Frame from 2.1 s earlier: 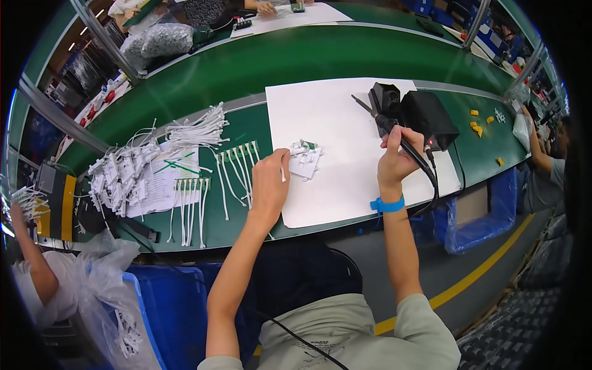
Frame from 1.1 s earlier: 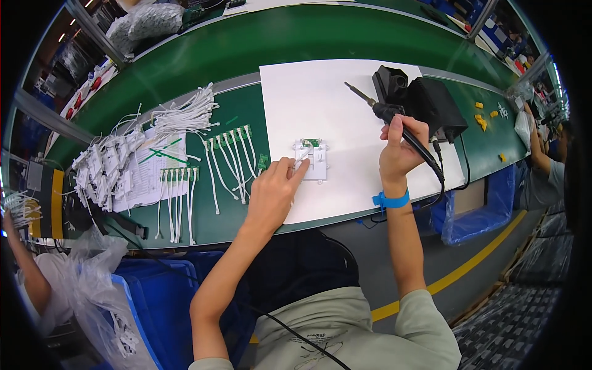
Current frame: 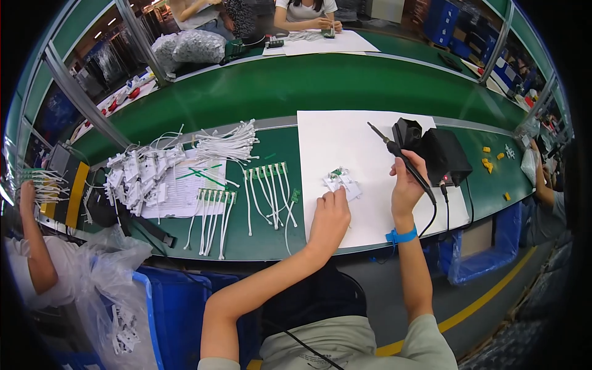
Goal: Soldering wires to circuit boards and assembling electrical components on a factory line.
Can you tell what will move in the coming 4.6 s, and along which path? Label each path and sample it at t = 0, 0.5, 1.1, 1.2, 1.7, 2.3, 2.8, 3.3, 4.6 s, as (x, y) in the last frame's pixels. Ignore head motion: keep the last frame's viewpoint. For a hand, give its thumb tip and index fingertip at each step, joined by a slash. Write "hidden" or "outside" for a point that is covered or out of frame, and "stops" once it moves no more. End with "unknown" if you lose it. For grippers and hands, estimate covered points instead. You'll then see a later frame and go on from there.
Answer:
black soldering iron: (399, 154) (379, 171) (359, 184) (356, 182) (355, 181) (354, 181) (358, 178) (434, 152) (423, 132)
left hand: (334, 210)/(336, 190) (335, 208)/(338, 184) (338, 208)/(340, 184) (338, 209)/(340, 184) (338, 209)/(340, 184) (339, 208)/(341, 184) (338, 208)/(340, 184) (333, 209)/(339, 184) (341, 200)/(340, 180)
right hand: (396, 159)/(401, 152) (377, 170)/(385, 168) (358, 186)/(366, 184) (357, 186)/(363, 184) (356, 184)/(362, 183) (356, 183)/(361, 183) (363, 183)/(370, 183) (437, 152)/(439, 153) (417, 126)/(423, 122)

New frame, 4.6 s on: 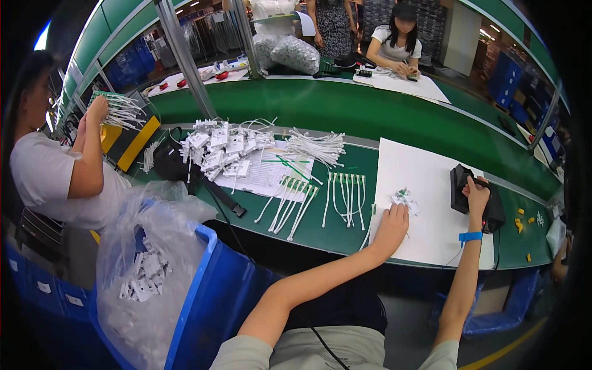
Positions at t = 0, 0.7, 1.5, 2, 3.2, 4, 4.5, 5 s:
white plastic housing with circuit board and wire: (403, 203) (403, 204) (399, 196) (392, 180) (401, 203) (405, 215) (399, 223) (397, 209)
left hand: (398, 222)/(402, 205) (396, 222)/(401, 206) (393, 209)/(395, 197) (390, 191)/(390, 179) (388, 215)/(396, 201) (405, 196)/(397, 195) (417, 194)/(413, 191) (381, 221)/(365, 214)
right hand: (470, 176)/(475, 174) (452, 194)/(468, 193) (410, 226)/(399, 210) (375, 199)/(369, 192) (411, 249)/(403, 240) (397, 227)/(411, 220) (389, 225)/(402, 219) (388, 219)/(405, 216)

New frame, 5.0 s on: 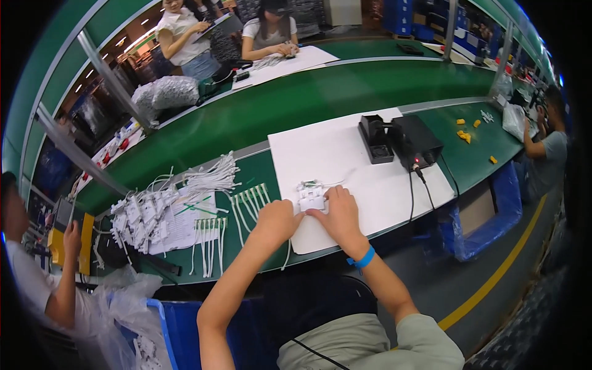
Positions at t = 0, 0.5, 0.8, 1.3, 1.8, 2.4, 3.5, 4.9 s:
white plastic housing with circuit board and wire: (312, 197) (318, 179) (221, 145) (122, 231) (124, 228) (130, 235) hidden hidden
left hand: (303, 216)/(285, 216) (312, 190)/(305, 190) (211, 156)/(211, 159) (124, 233)/(128, 236) (134, 236)/(134, 247) (146, 253)/(135, 263) (297, 309)/(290, 310) (244, 275)/(246, 267)
right hand: (310, 210)/(326, 198) (320, 196)/(334, 187) (321, 202)/(323, 187) (319, 209)/(317, 197) (317, 213)/(316, 202) (316, 213)/(315, 204) (295, 224)/(295, 216) (371, 249)/(371, 239)

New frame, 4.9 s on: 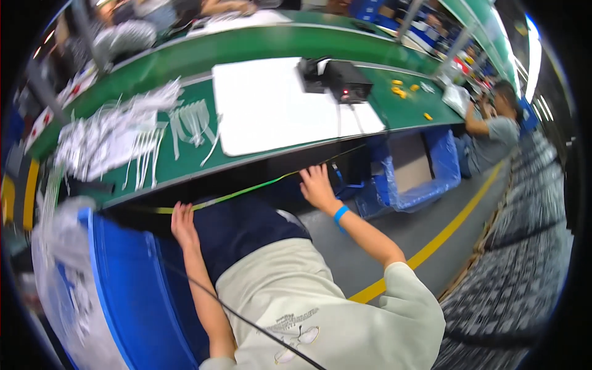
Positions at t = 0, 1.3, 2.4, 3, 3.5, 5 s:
green circuit board strip with white wires: (151, 135) (151, 135) (151, 135) (151, 135) (151, 146) (142, 153)
left hand: (176, 208)/(178, 201) (217, 220)/(217, 213) (79, 259)/(78, 261) (90, 294)/(90, 296) (106, 196)/(103, 197) (143, 140)/(139, 154)
right hand: (303, 183)/(302, 171) (258, 194)/(257, 183) (226, 234)/(221, 230) (187, 176)/(179, 170) (162, 151)/(164, 137) (149, 150)/(157, 147)

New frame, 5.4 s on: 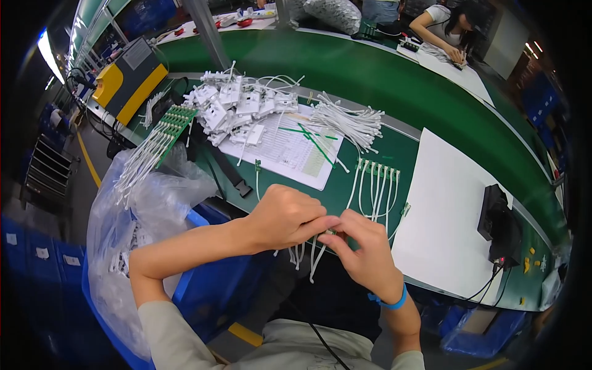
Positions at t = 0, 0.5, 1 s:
green circuit board strip with white wires: (319, 231) (315, 246) (339, 163)
left hand: (331, 219)/(310, 221) (337, 231)/(322, 237) (263, 164)/(246, 161)
right hand: (319, 235)/(332, 231) (312, 252)/(316, 251) (355, 159)/(363, 173)

